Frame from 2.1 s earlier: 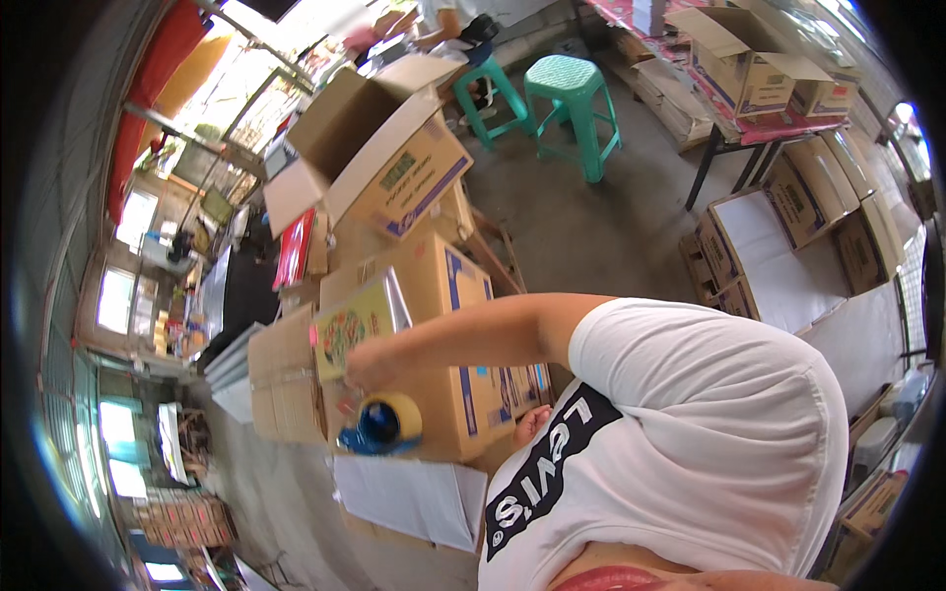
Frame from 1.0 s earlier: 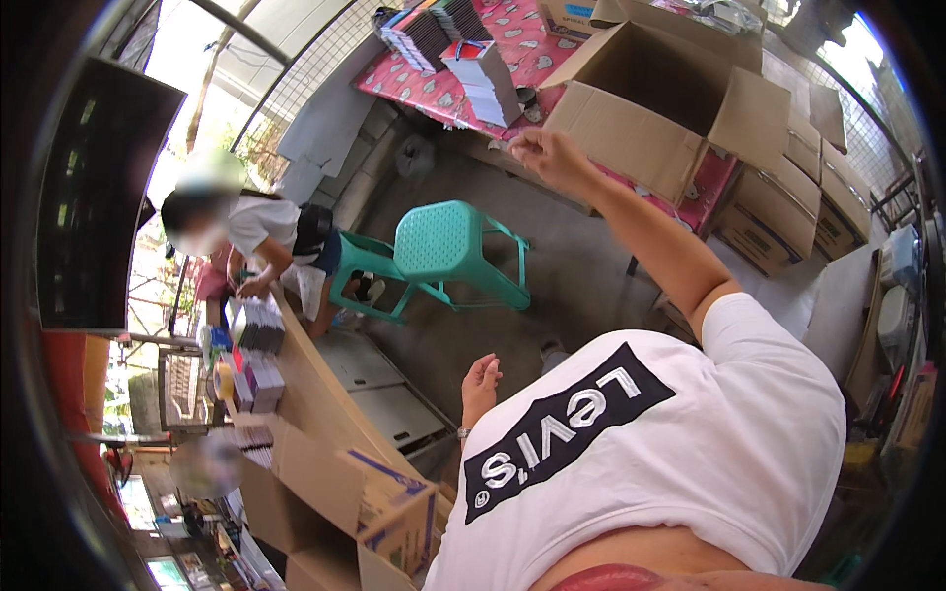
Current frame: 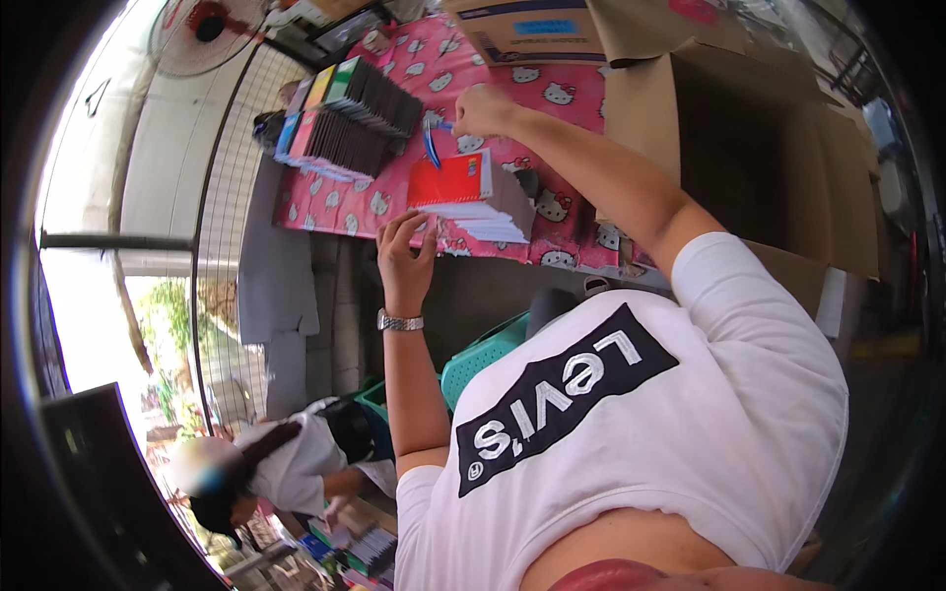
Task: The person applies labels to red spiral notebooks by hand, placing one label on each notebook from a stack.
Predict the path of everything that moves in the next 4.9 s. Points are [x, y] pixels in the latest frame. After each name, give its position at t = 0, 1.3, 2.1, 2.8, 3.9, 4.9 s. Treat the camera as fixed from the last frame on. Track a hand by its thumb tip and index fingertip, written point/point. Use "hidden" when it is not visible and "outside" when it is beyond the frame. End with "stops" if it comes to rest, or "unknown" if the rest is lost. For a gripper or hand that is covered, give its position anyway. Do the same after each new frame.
blue-handled pliers: [432, 140] [525, 130] stops
black spiral wire: hidden hidden [479, 174] [463, 181] [454, 185] [472, 206]
left hand: [430, 231]/[423, 214] [432, 167]/[442, 156] [462, 184]/[452, 170] [462, 185]/[460, 170] [453, 190]/[453, 177] [445, 202]/[445, 185]
right hand: [461, 130]/[469, 118] [587, 189]/[595, 177] [490, 176]/[471, 160] [477, 191]/[469, 169] [475, 196]/[461, 187] [551, 184]/[567, 173]

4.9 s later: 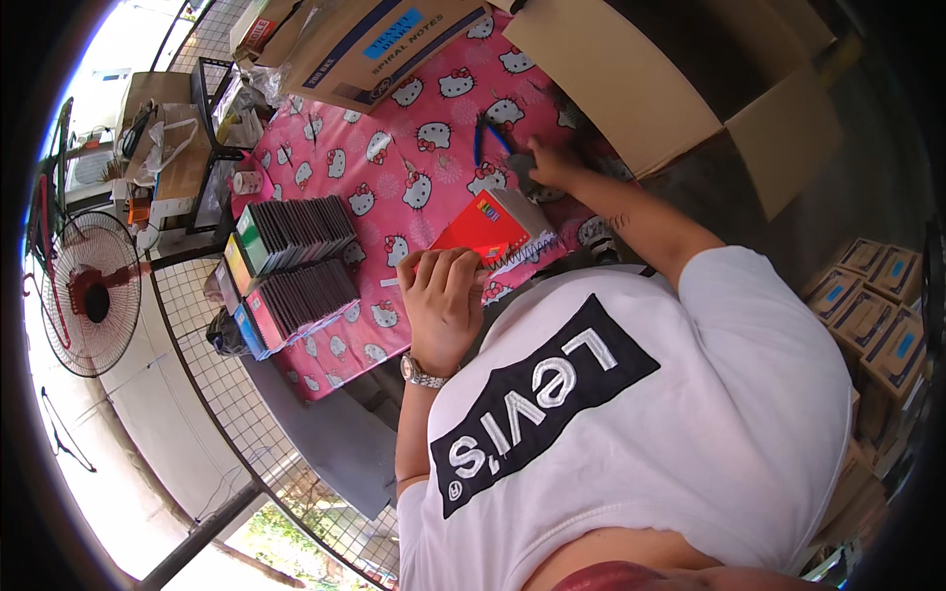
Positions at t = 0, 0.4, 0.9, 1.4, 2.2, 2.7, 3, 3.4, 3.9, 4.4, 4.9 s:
blue-handled pliers: [489, 136] [489, 136] [489, 136] [489, 136] [489, 136] [489, 136] [489, 136] [489, 136] [489, 133] [366, 153] [428, 225]
dark green stone block: [523, 171] [531, 179] [607, 96] [486, 478] [328, 534] [330, 400] [334, 354] [443, 138] hidden hidden hidden
red notebook: [470, 266] [468, 267] [483, 248] [464, 263] [478, 257] [469, 259] [470, 258] [473, 244] stops
black spiral wire: [517, 254] [496, 250] [489, 240] [489, 241] [490, 243] [470, 242] [472, 241] [457, 230] [448, 218] [446, 233] [432, 235]
left hand: [485, 272]/[474, 256] [470, 267]/[451, 251] [466, 253]/[446, 240] [478, 258]/[455, 242] [478, 254]/[451, 235] [439, 257]/[424, 244] [443, 259]/[424, 241] [434, 255]/[416, 240] [428, 269]/[413, 253] [441, 256]/[429, 244] [436, 245]/[427, 233]
right hand: [522, 172]/[526, 151] [534, 181]/[532, 161] [605, 74]/[595, 73] [537, 260]/[527, 225] [502, 226]/[456, 218] [465, 233]/[424, 233] [461, 242]/[416, 238] [456, 143]/[449, 131] [497, 131]/[499, 113] [418, 207]/[385, 166] [457, 236]/[451, 207]

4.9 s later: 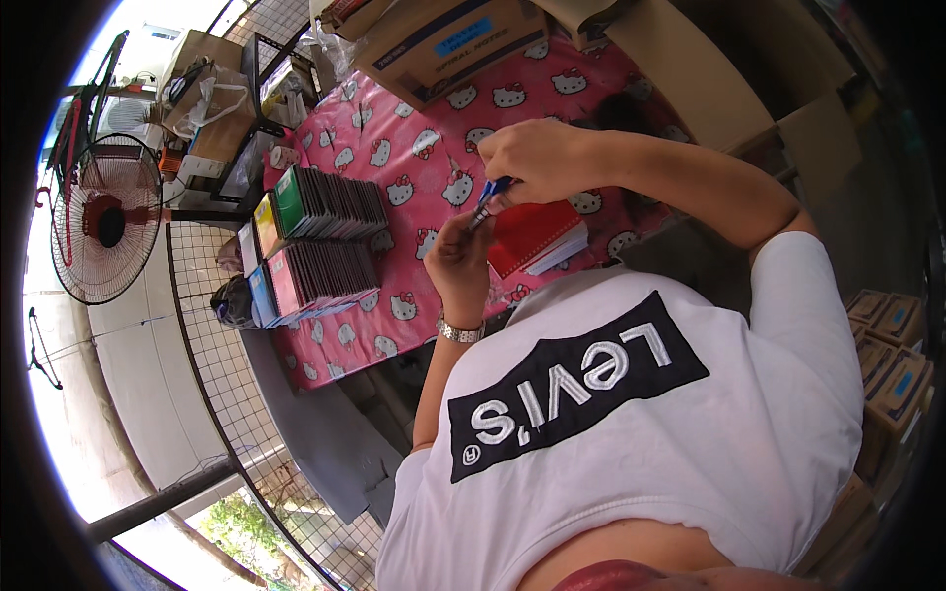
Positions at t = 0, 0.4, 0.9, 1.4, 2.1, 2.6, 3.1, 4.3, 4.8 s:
blue-handled pliers: [491, 192] [484, 195] [490, 114] [569, 199] [519, 240] [495, 226] [582, 202] [596, 196] [596, 196]
red notebook: [523, 222] [523, 223] [522, 212] [515, 224] [511, 204] [471, 174] [440, 281] hidden hidden
red notebook: hidden hidden hidden hidden hidden hidden [496, 247] [527, 227] [525, 223]
black spiral wire: [483, 213] [492, 200] [510, 187] [516, 186] [514, 184] [462, 163] hidden hidden hidden
left hand: [486, 222]/[479, 210] [485, 220]/[478, 210] [482, 217]/[466, 204] [476, 225]/[465, 216] [473, 233]/[473, 210] [439, 215]/[429, 197] [425, 294]/[413, 298] [538, 244]/[538, 230] [520, 217]/[519, 197]
right hand: [511, 211]/[509, 184] [514, 208]/[497, 183] [481, 136]/[490, 124] [566, 224]/[564, 219] [526, 260]/[508, 220] [497, 233]/[488, 216] [586, 181]/[592, 171] [598, 182]/[582, 170] [582, 192]/[560, 186]

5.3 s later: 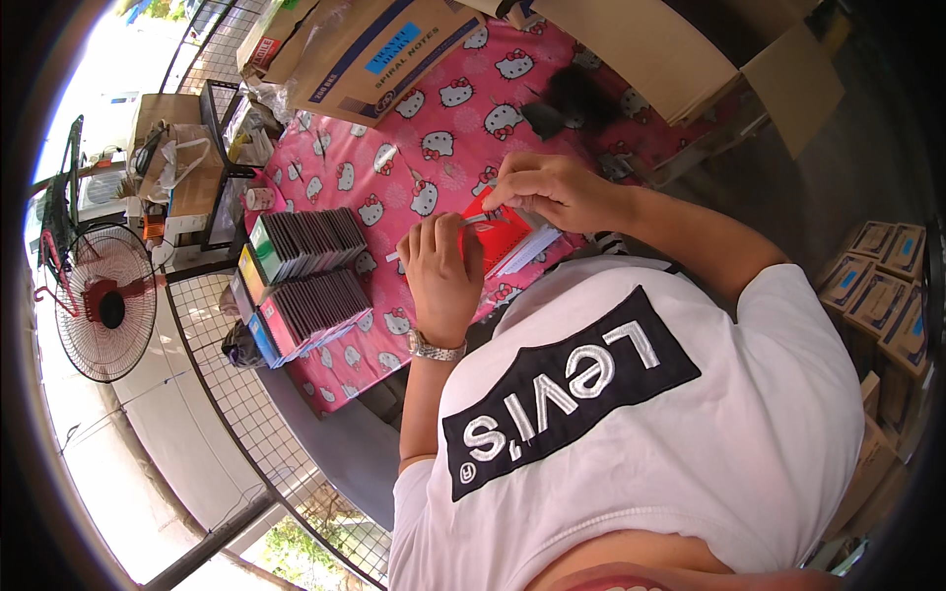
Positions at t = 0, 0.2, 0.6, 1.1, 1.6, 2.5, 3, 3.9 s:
dark green stone block: [542, 118] [542, 118] [522, 131] [476, 162] [479, 195] [451, 201] [456, 209] [519, 148]
red notebook: [485, 229] [489, 230] [481, 243] [478, 247] [480, 240] [475, 236] [479, 239] [472, 226]
black spiral wire: [498, 210] [496, 210] [505, 218] [488, 232] [486, 225] [469, 224] [474, 218] [443, 206]
left hand: [470, 231]/[459, 218] [474, 227]/[462, 208] [482, 234]/[474, 214] [478, 247]/[457, 230] [484, 236]/[458, 217] [448, 241]/[426, 225] [438, 246]/[431, 234] [425, 249]/[414, 238]
right hand: [512, 206]/[492, 206] [512, 217]/[492, 200] [498, 162]/[482, 152] [498, 173]/[460, 186] [509, 214]/[480, 200] [458, 189]/[456, 195] [467, 208]/[452, 202] [505, 156]/[505, 124]

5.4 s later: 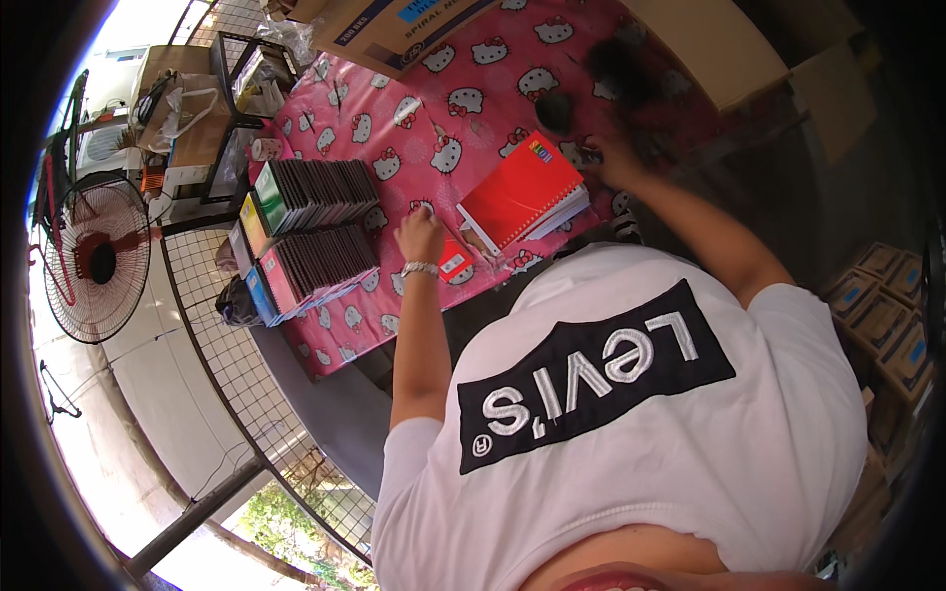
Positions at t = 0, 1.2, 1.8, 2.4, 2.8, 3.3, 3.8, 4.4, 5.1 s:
blue-handled pliers: [588, 160] [604, 172] stops
dark green stone block: [553, 111] [553, 111] [553, 111] [553, 111] [553, 111] [553, 111] [534, 118] [517, 95] [537, 112]
red notebook: [449, 257] [447, 227] stops
red notebook: [519, 191] [522, 185] [531, 185] [528, 192] [527, 194] [530, 193] [514, 202] [511, 210] [514, 217]
black spiral wire: hidden hidden [588, 146] [542, 175] [539, 183] [535, 191] [531, 200] [557, 203] [528, 204]
left hand: [434, 219]/[428, 214] [549, 220]/[543, 192] [506, 189]/[507, 165] [508, 196]/[494, 183] [508, 195]/[493, 181] [519, 195]/[510, 174] [514, 212]/[507, 190] [519, 219]/[517, 198] [519, 216]/[499, 194]
right hand: [583, 165]/[587, 140] [620, 118]/[603, 103] [582, 153]/[561, 133] [573, 168]/[540, 162] [571, 156]/[532, 157] [546, 188]/[522, 149] [540, 124]/[540, 109] [529, 123]/[523, 99] [556, 124]/[506, 142]

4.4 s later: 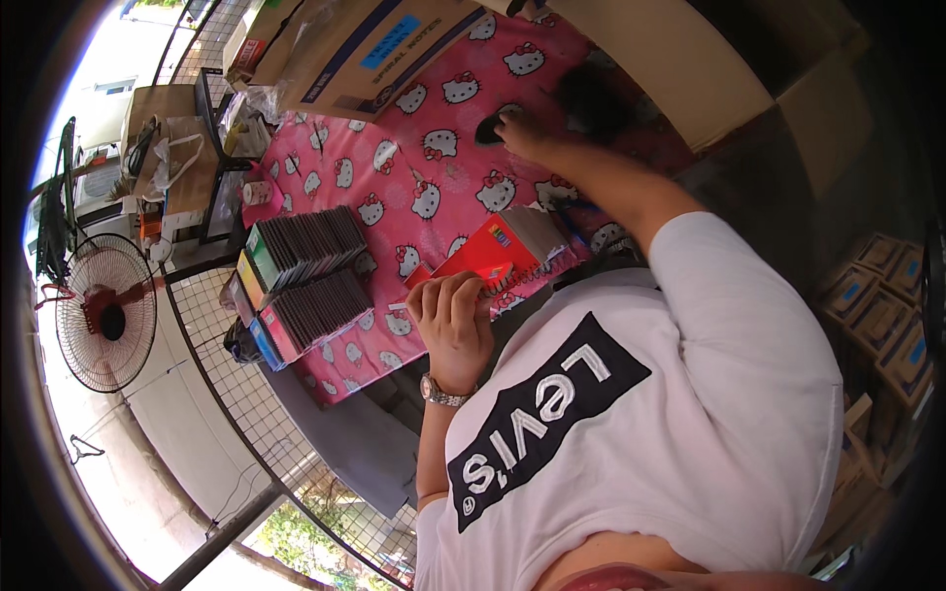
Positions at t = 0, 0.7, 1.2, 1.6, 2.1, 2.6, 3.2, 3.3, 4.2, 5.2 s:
blue-handled pliers: [576, 219] [576, 219] [576, 219] [576, 219] [576, 219] [559, 237] [522, 275] [489, 303] [546, 180] [570, 240]
dark green stone block: [491, 130] [482, 206] [492, 244] [477, 232] [446, 271] [545, 164] [541, 183] stops
red notebook: [473, 288] [479, 289] [485, 277] [482, 273] [482, 270] [482, 251] [476, 255] [470, 246] [392, 264] [409, 295]
black spiral wire: [517, 276] [491, 276] [499, 264] [488, 258] [488, 245] [458, 223] [463, 218] [459, 226] hidden hidden
left hand: [482, 294]/[477, 278] [485, 286]/[462, 270] [491, 277]/[464, 259] [474, 273]/[452, 255] [448, 274]/[433, 259] [429, 273]/[422, 262] [439, 269]/[423, 258] [436, 269]/[421, 260] [388, 294]/[383, 291] [482, 280]/[470, 259]
right hand: [505, 157]/[498, 132] [503, 213]/[460, 225] [498, 283]/[482, 265] [484, 272]/[480, 244] [450, 284]/[441, 268] [554, 205]/[559, 167] [551, 287]/[507, 239] [523, 320]/[473, 276] [550, 196]/[546, 157] [620, 146]/[617, 131]

